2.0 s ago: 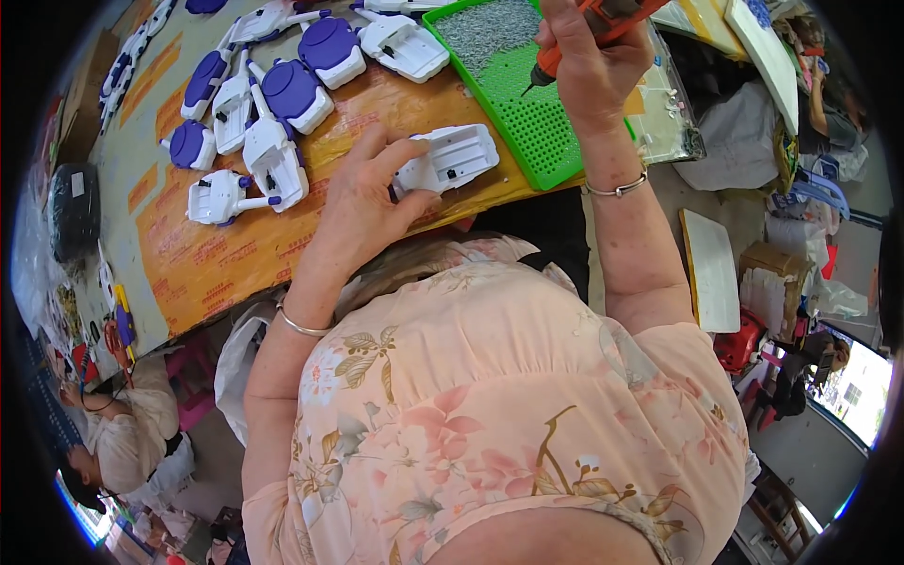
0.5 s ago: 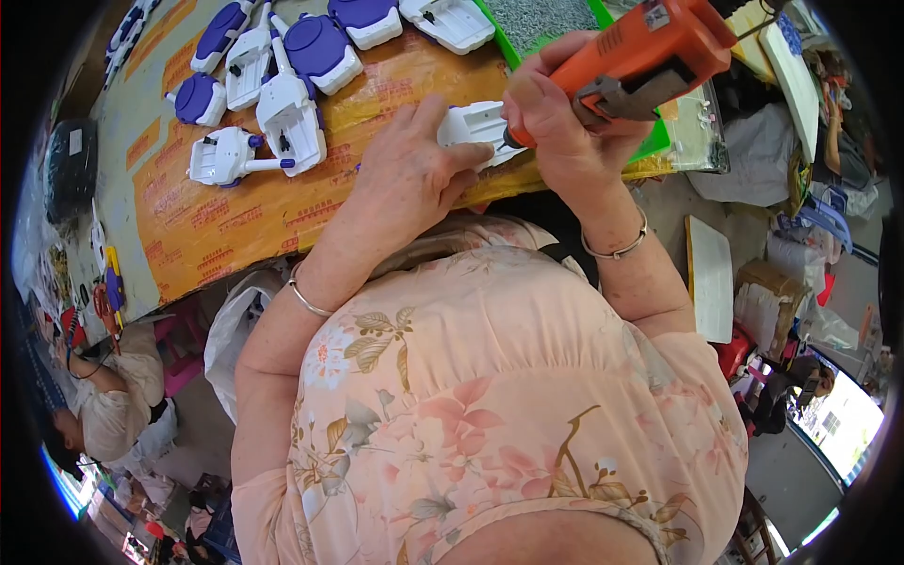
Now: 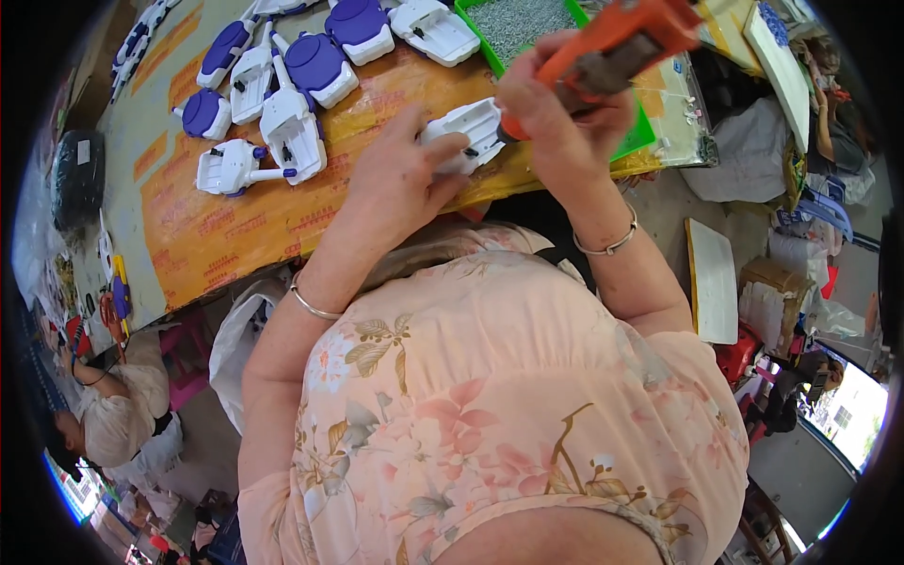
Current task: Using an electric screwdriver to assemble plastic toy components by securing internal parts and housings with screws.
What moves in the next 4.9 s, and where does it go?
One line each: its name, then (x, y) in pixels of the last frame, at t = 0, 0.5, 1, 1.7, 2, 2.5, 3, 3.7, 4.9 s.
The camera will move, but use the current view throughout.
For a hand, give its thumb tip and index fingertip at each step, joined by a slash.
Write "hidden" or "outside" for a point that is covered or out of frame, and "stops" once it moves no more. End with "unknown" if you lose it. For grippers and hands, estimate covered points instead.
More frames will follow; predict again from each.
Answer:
orange electric screwdriver: (607, 56) (642, 25) (637, 26) (604, 37) (564, 36) (541, 52) (637, 68) (685, 44) (644, 28)
white and purple toy walkie-talkie: (458, 140) (419, 126) (444, 146) (446, 149) (443, 151) (442, 155) (342, 188) (292, 218) (292, 218)
white and purple toy walkie-talkie: (291, 131) (291, 131) (291, 131) (291, 131) (291, 131) (291, 131) (291, 131) (398, 135) (451, 156)
left hand: (454, 183)/(464, 151) (421, 154)/(393, 128) (425, 183)/(433, 124) (448, 175)/(451, 129) (447, 175)/(452, 129) (457, 173)/(458, 124) (381, 201)/(371, 157) (392, 167)/(378, 104) (441, 187)/(455, 133)
right hand: (496, 85)/(536, 50) (599, 5)/(620, 7) (596, 6)/(612, 8) (500, 107)/(550, 44) (452, 56)/(501, 23) (426, 89)/(452, 35) (541, 88)/(570, 34) (631, 26)/(646, 21) outside

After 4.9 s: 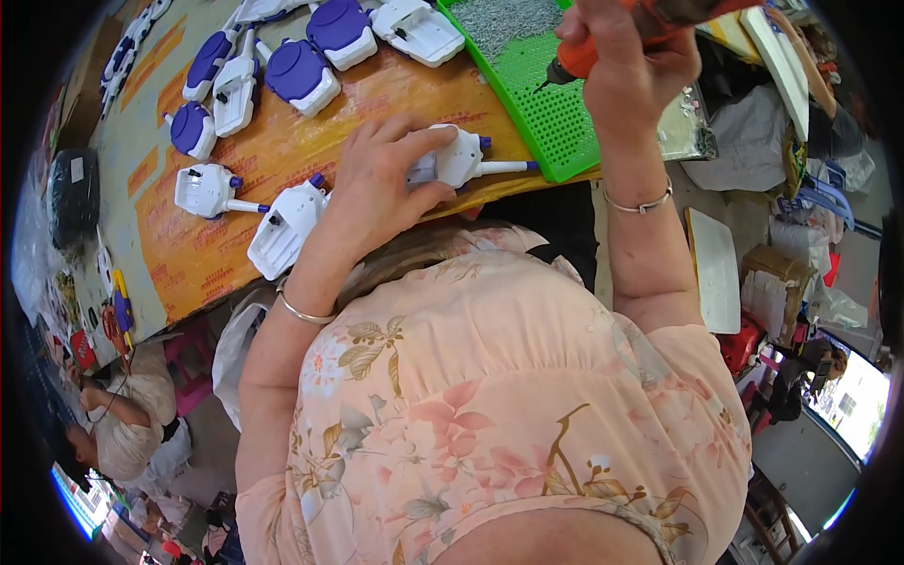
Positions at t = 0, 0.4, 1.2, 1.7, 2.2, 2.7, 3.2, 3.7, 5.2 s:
orange electric screwdriver: (636, 20) (635, 54) (635, 62) (668, 85) (669, 84) (678, 90) (664, 79) (626, 58) (619, 17)
left hand: (433, 190)/(444, 135) (443, 189)/(453, 138) (447, 182)/(457, 136) (470, 178)/(468, 163) (474, 177)/(476, 157) (478, 182)/(470, 168) (472, 179)/(467, 144) (453, 182)/(457, 131) (418, 173)/(421, 114)
right hand: outside (532, 146)/(600, 58) (499, 65)/(548, 27) (614, 82)/(602, 5) (591, 82)/(600, 9) (621, 95)/(612, 9) (545, 76)/(586, 20) (508, 72)/(549, 24) outside

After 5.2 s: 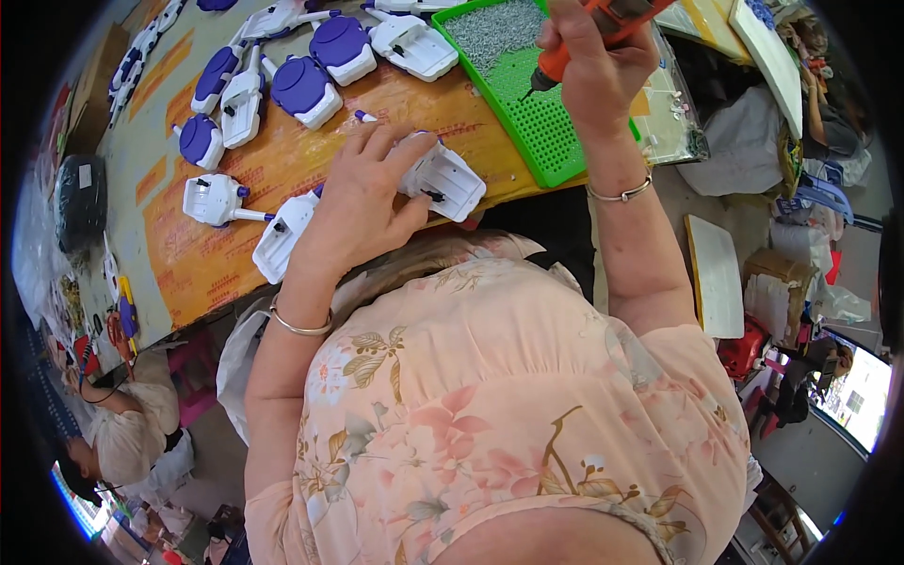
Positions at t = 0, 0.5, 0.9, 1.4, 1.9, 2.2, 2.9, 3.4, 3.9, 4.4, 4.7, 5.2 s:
orange electric screwdriver: (600, 24) (583, 25) (607, 26) (523, 43) (504, 49) (587, 39) (596, 25) (607, 29) (585, 64) (569, 73) (570, 76) (658, 113)
white and purple toy walkie-talkie: (438, 177) (439, 165) (449, 163) (457, 162) (453, 162) (456, 163) (456, 158) (455, 158) (456, 160) (453, 160) (456, 160) (448, 143)
left hand: (416, 183)/(418, 127) (429, 203)/(415, 137) (431, 198)/(432, 140) (443, 196)/(440, 141) (444, 196)/(441, 142) (437, 194)/(457, 138) (438, 200)/(451, 162) (439, 198)/(447, 162) (447, 198)/(455, 169) (448, 196)/(457, 166) (446, 193)/(459, 163) (436, 184)/(433, 117)
right hand: (556, 2)/(578, 6) (542, 6)/(560, 4) (562, 3)/outside (447, 76)/(481, 49) (435, 78)/(460, 59) (522, 46)/(553, 20) outside/(574, 5) outside (482, 94)/(504, 59) (468, 107)/(487, 83) (472, 115)/(492, 77) (553, 121)/(593, 83)

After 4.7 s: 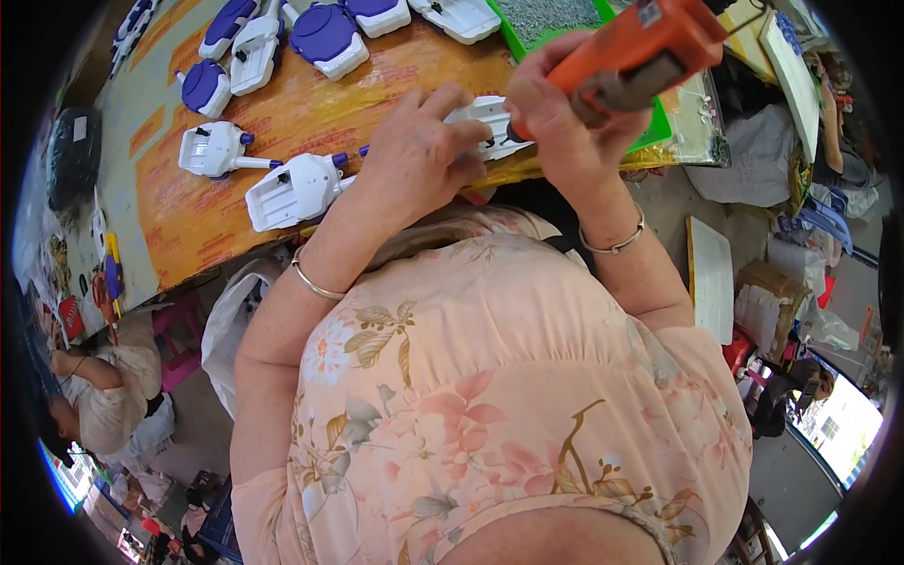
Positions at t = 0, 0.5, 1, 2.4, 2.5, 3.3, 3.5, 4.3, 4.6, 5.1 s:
orange electric screwdriver: (624, 61) (709, 115) (680, 104) (651, 85) (638, 76) (643, 115) (663, 132) (677, 112) (716, 89) (707, 70)
white and purple toy walkie-talkie: (295, 191) (295, 191) (295, 191) (232, 296) (246, 324) hidden hidden hidden hidden hidden
white and purple toy walkie-talkie: (480, 129) (475, 110) (399, 119) (199, 291) (219, 318) hidden hidden hidden hidden hidden
white and purple toy walkie-talkie: (456, 13) (456, 13) (456, 13) (456, 13) (456, 13) (456, 13) (456, 13) (404, 124) (459, 144) (486, 138)
white and purple toy walkie-talkie: outside outside outside outside outside outside outside (404, 50) (397, 47) (397, 47)
left hand: (465, 161)/(483, 131) (457, 150)/(463, 81) (329, 112)/(412, 104) (239, 324)/(198, 283) (253, 344)/(216, 309) (326, 77)/(306, 29) outside (405, 113)/(393, 60) (427, 180)/(435, 124) (444, 176)/(451, 122)
right hand: (515, 81)/(542, 47) (605, 102)/(648, 72) (581, 116)/(614, 73) (585, 84)/(599, 50) (575, 75)/(590, 40) (567, 129)/(593, 82) (573, 148)/(609, 95) (605, 118)/(633, 71) (659, 83)/(691, 58) (667, 64)/(691, 57)

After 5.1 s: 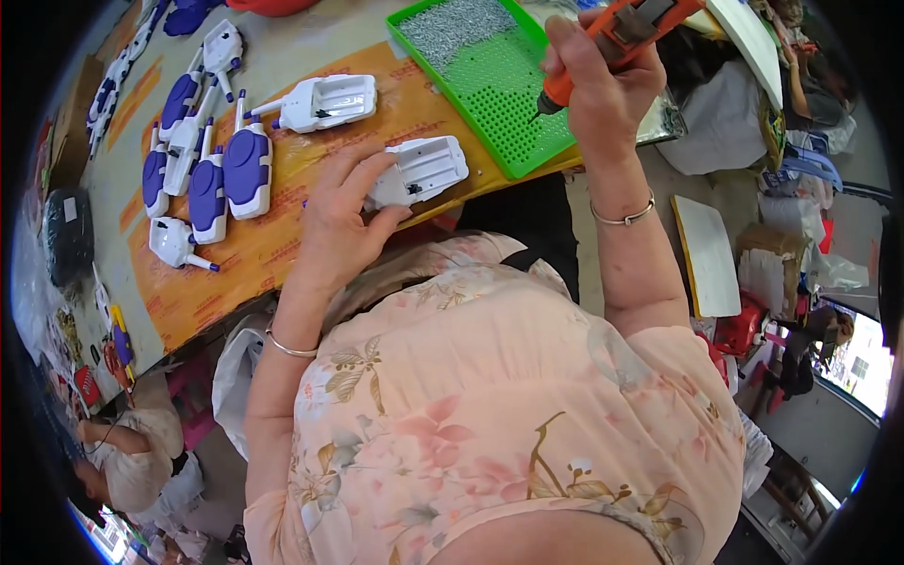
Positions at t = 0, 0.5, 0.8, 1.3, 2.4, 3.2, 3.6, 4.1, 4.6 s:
orange electric screwdriver: (619, 40) (647, 49) (638, 46) (637, 40) (500, 42) (646, 44) (644, 48) (638, 46) (593, 65)
left hand: (398, 213)/(391, 161) (404, 211)/(400, 160) (403, 211)/(399, 163) (404, 207)/(398, 161) (420, 203)/(417, 163) (417, 200)/(401, 156) (414, 202)/(401, 157) (411, 206)/(400, 159) (416, 201)/(410, 159)
right hand: (574, 47)/(600, 31) (605, 42)/(625, 35) (588, 39)/(609, 34) (587, 28)/(611, 24) (414, 93)/(445, 63) (597, 20)/(617, 23) (587, 28)/(613, 31) (584, 31)/(609, 30) (498, 68)/(540, 14)

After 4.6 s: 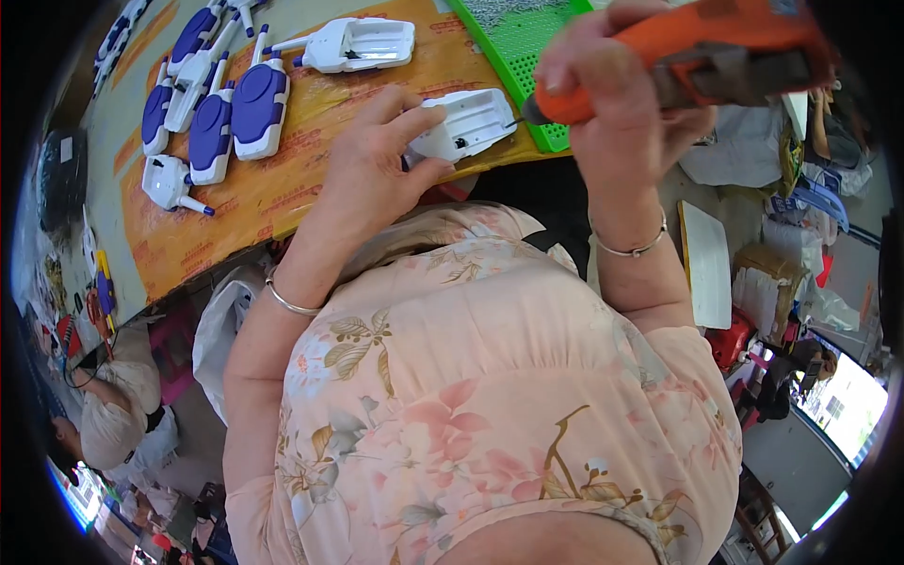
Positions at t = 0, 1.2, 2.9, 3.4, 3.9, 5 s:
orange electric screwdriver: (678, 62) (614, 48) (727, 81) (606, 30) (542, 44) (708, 62)
white and purple toy walkie-talkie: (459, 126) (455, 128) (440, 136) (436, 135) (439, 142) (311, 171)
white and purple toy walkie-talkie: (357, 45) (357, 45) (357, 45) (357, 45) (357, 45) (396, 75)
left hand: (441, 162)/(443, 117) (445, 168)/(444, 124) (436, 160)/(444, 117) (438, 162)/(446, 120) (446, 164)/(451, 116) (366, 95)/(387, 44)
right hand: (591, 37)/outside (516, 62)/(541, 31) (665, 41)/(680, 11) (459, 26)/outside (419, 83)/(455, 47) (659, 44)/(675, 33)

